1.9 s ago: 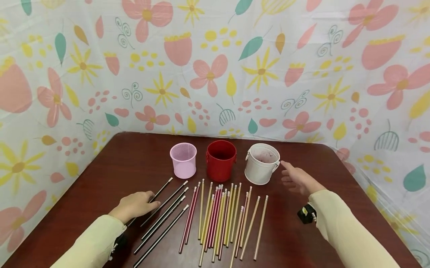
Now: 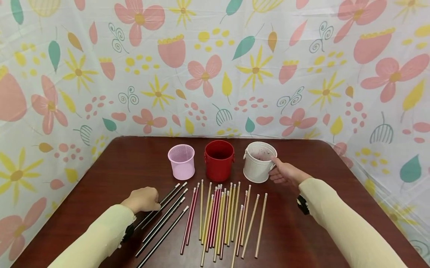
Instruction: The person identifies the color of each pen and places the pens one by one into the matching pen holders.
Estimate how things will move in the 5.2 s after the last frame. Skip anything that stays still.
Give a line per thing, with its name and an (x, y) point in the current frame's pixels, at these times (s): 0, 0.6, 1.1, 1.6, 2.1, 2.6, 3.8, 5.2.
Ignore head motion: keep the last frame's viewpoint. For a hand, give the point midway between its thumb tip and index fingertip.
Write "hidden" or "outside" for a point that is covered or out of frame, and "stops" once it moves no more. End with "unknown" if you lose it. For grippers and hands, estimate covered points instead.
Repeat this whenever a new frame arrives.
black pencil: (158, 206) (160, 193) (158, 184) (156, 170) (156, 165) (155, 160) (173, 143) (177, 149)
left hand: (161, 206) (164, 196) (163, 187) (163, 175) (163, 171) (163, 165) (181, 146) (185, 151)

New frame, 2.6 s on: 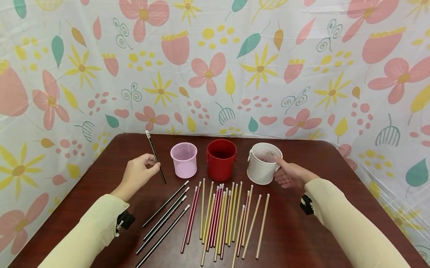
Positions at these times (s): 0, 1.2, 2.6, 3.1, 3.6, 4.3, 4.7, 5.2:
black pencil: (157, 158) (174, 141) (179, 147) (179, 150) (180, 146) (182, 150) (181, 151) (177, 153)
left hand: (165, 163) (183, 144) (187, 150) (186, 151) (188, 147) (188, 148) (185, 146) (178, 147)

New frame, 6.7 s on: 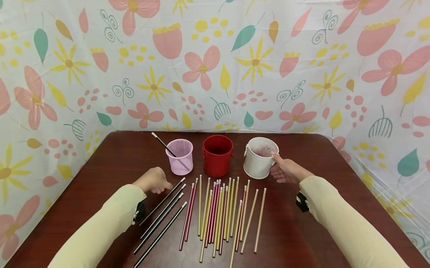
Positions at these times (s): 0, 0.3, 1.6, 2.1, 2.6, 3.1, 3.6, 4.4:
black pencil: (163, 201) (162, 200) (161, 196) (154, 162) (158, 134) (166, 117) (177, 135) (174, 149)
left hand: (175, 188) (177, 192) (176, 185) (165, 155) (162, 128) (168, 115) (179, 132) (177, 144)

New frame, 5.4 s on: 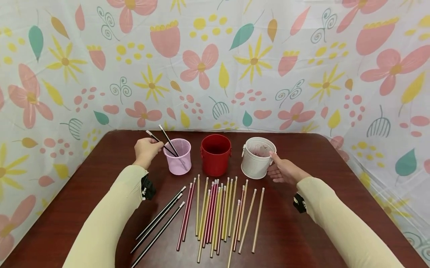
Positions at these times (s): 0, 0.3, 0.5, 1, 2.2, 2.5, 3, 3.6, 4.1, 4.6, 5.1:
black pencil: (161, 213) (161, 213) (161, 213) (161, 213) (158, 213) (159, 209) (157, 201) (159, 177) (159, 154) (153, 133) (157, 137)
left hand: (167, 145) (169, 146) (169, 147) (173, 153) (172, 200) (175, 198) (172, 189) (168, 170) (166, 147) (157, 129) (160, 131)

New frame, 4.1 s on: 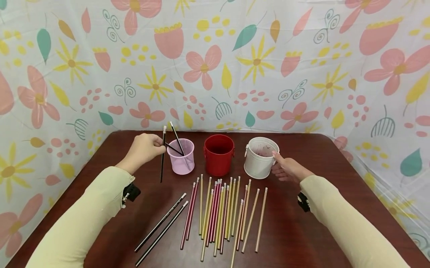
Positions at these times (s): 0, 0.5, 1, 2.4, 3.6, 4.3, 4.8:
black pencil: (163, 154) (157, 133) (161, 137) (175, 145) (176, 150) (170, 149) (171, 149)
left hand: (170, 147) (161, 129) (164, 131) (179, 140) (180, 147) (172, 149) (172, 157)

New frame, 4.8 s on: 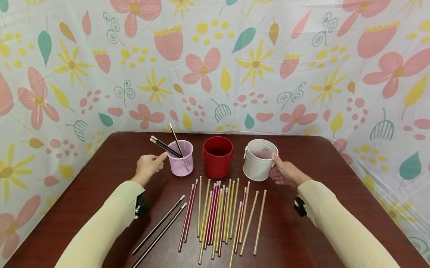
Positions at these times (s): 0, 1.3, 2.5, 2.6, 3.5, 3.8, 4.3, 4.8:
black pencil: (159, 224) (159, 224) (155, 199) (156, 198) (163, 156) (159, 134) (176, 128) (179, 145)
left hand: (171, 158) (178, 208) (175, 187) (176, 185) (173, 147) (166, 124) (181, 120) (183, 138)

